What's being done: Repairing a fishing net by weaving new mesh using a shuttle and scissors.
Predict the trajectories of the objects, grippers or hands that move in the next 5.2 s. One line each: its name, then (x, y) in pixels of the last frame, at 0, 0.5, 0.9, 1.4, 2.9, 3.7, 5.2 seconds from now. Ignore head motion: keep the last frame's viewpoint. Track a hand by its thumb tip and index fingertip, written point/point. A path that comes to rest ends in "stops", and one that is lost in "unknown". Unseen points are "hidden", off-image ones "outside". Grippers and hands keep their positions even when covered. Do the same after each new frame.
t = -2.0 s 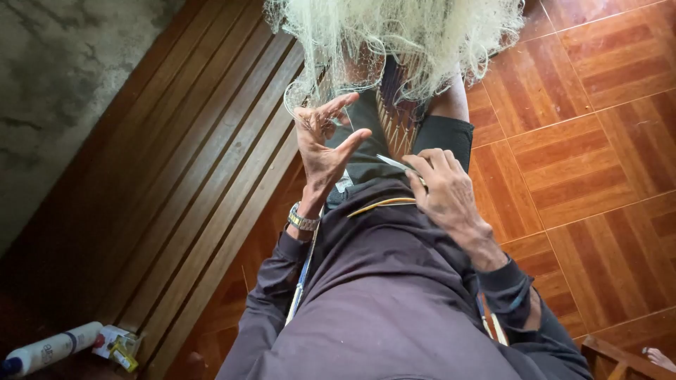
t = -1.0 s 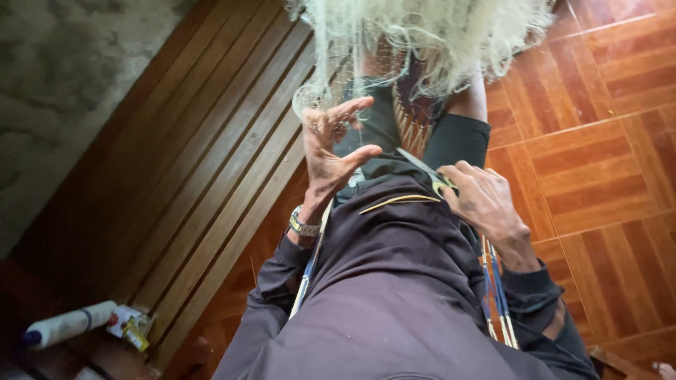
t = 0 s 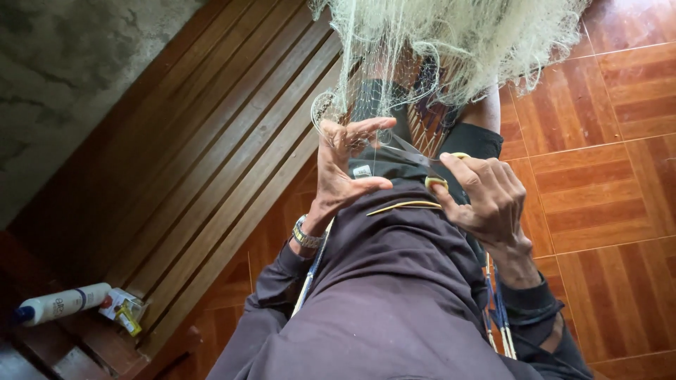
yellow-handled scissors: (425, 163) (417, 160) (415, 160) (424, 162) (411, 172) stops
yellow netting needle: (404, 205) (404, 205) (404, 205) (404, 205) (378, 206) (417, 139) (456, 169)
white fishing net: (444, 46) (441, 49) (442, 50) (442, 49) (420, 49) (424, 58) (425, 78)
left hand: (402, 192)/(364, 142) (407, 199)/(389, 131) (404, 197)/(379, 141) (390, 186)/(347, 144) (265, 111)/(274, 115) (267, 108)/(281, 119) (385, 170)/(388, 172)
right hand: (430, 181)/(441, 155) (420, 180)/(434, 152) (421, 174)/(431, 152) (430, 180)/(435, 160) (386, 207)/(378, 204) (370, 132)/(369, 137) (429, 154)/(422, 155)

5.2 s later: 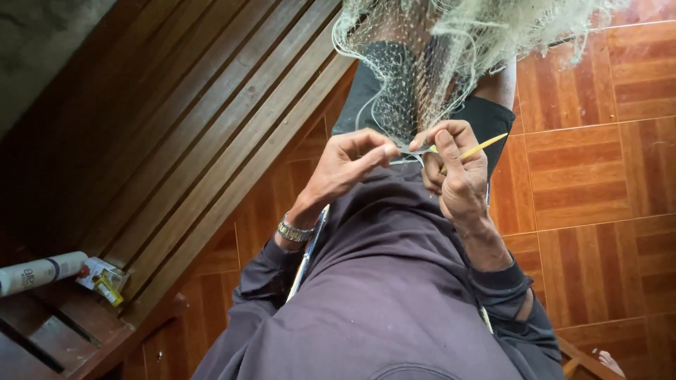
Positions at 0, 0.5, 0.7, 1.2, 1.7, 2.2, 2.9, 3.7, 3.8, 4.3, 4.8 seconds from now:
yellow netting needle: (471, 151) (449, 154) (447, 154) (454, 130) (491, 123) (543, 144) (468, 129) (419, 149) (417, 150) (423, 149) (465, 142)
white fishing net: (449, 42) (451, 41) (446, 40) (453, 32) (458, 27) (461, 31) (463, 32) (455, 40) (457, 41) (458, 32) (465, 34)
left hand: (393, 148)/(397, 151) (367, 131)/(375, 136) (358, 129)/(367, 132) (364, 136)/(370, 137) (333, 120)/(342, 120) (308, 101)/(320, 98) (359, 103)/(367, 102) (344, 104)/(351, 99) (349, 106)/(360, 102) (370, 148)/(370, 134) (360, 124)/(367, 121)
right hand: (444, 132)/(435, 134) (412, 144)/(403, 140) (410, 143)/(400, 136) (424, 114)/(398, 108) (455, 91)/(442, 90) (543, 103)/(527, 107) (429, 126)/(423, 100) (380, 156)/(383, 154) (379, 156)/(382, 156) (384, 153)/(386, 142) (414, 122)/(412, 126)

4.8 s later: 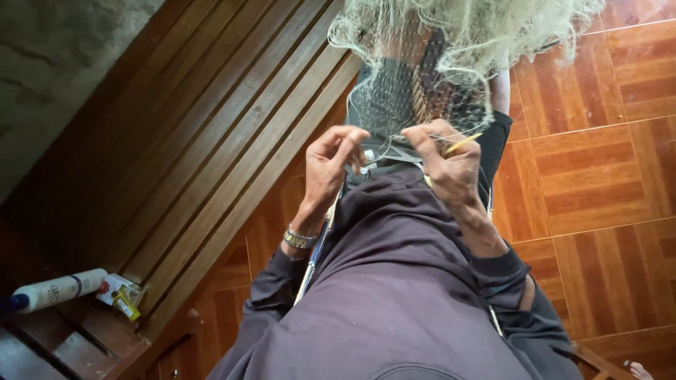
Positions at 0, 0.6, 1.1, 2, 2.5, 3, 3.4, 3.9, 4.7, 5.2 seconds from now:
yellow netting needle: (457, 146) (505, 133) (509, 131) (438, 136) (460, 153) (465, 156) (467, 153) (467, 135) (424, 146) (414, 141)
white fishing net: (449, 46) (452, 48) (454, 48) (451, 44) (449, 53) (453, 52) (455, 51) (444, 50) (431, 66) (422, 77)
left hand: (358, 135)/(365, 132) (339, 115)/(348, 115) (346, 117)/(354, 118) (353, 131)/(361, 135) (356, 129)/(369, 130) (393, 156)/(399, 144) (399, 140)/(401, 135) (385, 135)/(384, 132) stops
right hand: (408, 130)/(406, 133) (476, 114)/(465, 126) (490, 108)/(474, 125) (399, 141)/(388, 136) (412, 138)/(412, 132) (421, 138)/(421, 134) (424, 139)/(420, 136) (455, 144)/(438, 129) (445, 152)/(437, 146) (433, 147)/(421, 139)

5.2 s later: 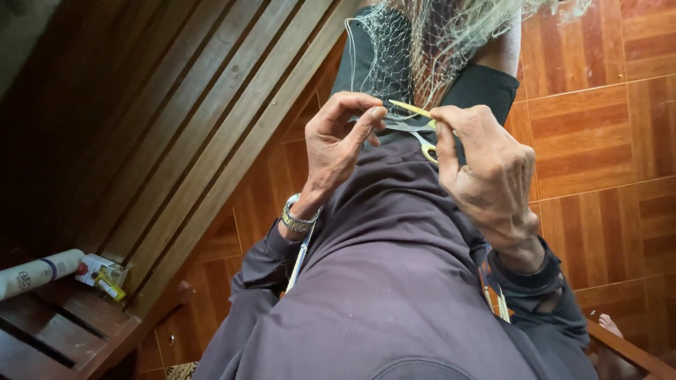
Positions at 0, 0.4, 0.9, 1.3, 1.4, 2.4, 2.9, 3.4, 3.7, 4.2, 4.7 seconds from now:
yellow netting needle: (420, 112) (422, 110) (419, 118) (416, 120) (414, 117) (417, 112) (431, 118) (428, 91) (423, 89) (419, 95) (414, 95)
white fishing net: (433, 32) (434, 33) (428, 34) (427, 42) (428, 41) (422, 42) (421, 42) (425, 39) (426, 39) (429, 37) (433, 35)
left hand: (383, 110)/(379, 101) (380, 109)/(377, 94) (376, 105)/(378, 95) (383, 108)/(384, 99) (385, 109)/(385, 100) (379, 107)/(377, 98) (376, 102)/(370, 93) (377, 107)/(370, 94) (378, 106)/(369, 92) (376, 104)/(367, 94) (377, 104)/(372, 97)
right hand: (442, 120)/(429, 111) (442, 121)/(433, 110) (438, 127)/(432, 118) (435, 129)/(425, 120) (431, 127)/(422, 119) (435, 124)/(428, 115) (455, 129)/(445, 121) (460, 102)/(447, 94) (459, 100)/(444, 92) (457, 105)/(440, 96) (446, 88)/(434, 87)

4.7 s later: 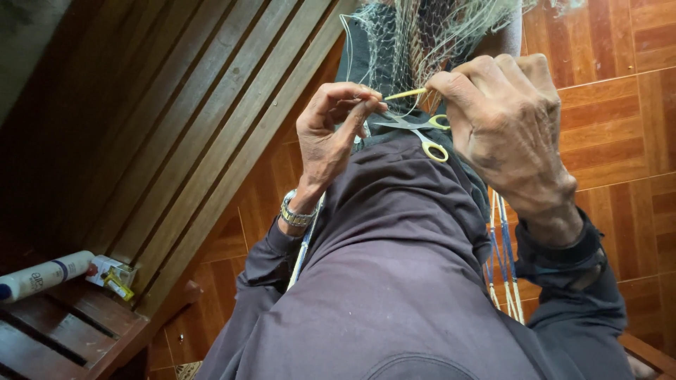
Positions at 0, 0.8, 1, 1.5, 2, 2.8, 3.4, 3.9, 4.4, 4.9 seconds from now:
yellow netting needle: (411, 93) (410, 102) (411, 104) (415, 100) (412, 106) (414, 106) (418, 108) stops
white fishing net: (428, 32) (439, 27) (440, 27) (441, 27) (442, 29) (446, 30) (447, 29) stops
left hand: (373, 103)/(368, 96) (375, 104)/(366, 93) (376, 104)/(367, 95) (376, 106)/(369, 97) (378, 108)/(369, 97) (383, 110)/(394, 107) (381, 109)/(391, 107) (387, 113)/(396, 110) stops
right hand: (443, 85)/(430, 84) (444, 89)/(432, 91) (446, 91)/(430, 93) (451, 89)/(438, 91) (445, 95)/(433, 97) (449, 98)/(435, 97) (450, 99)/(440, 97) (450, 100)/(437, 105) stops

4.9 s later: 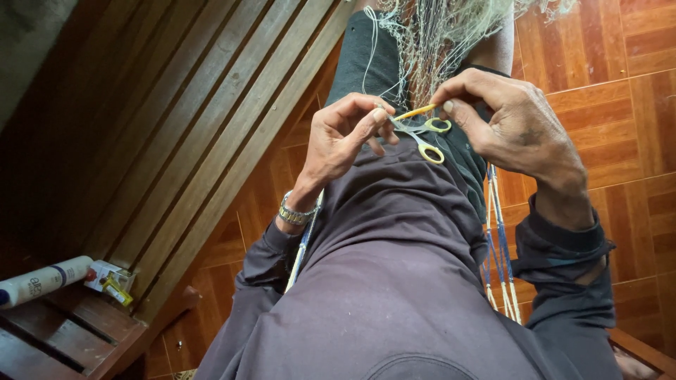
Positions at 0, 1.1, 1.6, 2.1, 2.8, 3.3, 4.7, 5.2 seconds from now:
yellow netting needle: (417, 112) (418, 113) (393, 126) (431, 110) (404, 105) (390, 92) (396, 128) (396, 149)
white fishing net: (444, 32) (441, 33) (436, 33) (434, 29) outside outside outside (451, 4)
left hand: (384, 114)/(391, 112) (383, 112)/(392, 111) (399, 118)/(405, 115) (395, 111)/(408, 106) (383, 141)/(373, 87) (374, 137)/(352, 74) (379, 176)/(391, 111) (373, 191)/(398, 142)
right hand: (447, 103)/(434, 106) (447, 104)/(432, 107) (425, 119)/(415, 118) (418, 117)/(420, 77) (416, 127)/(409, 130) (387, 135)/(404, 102) (408, 99)/(409, 96) (403, 100)/(401, 99)

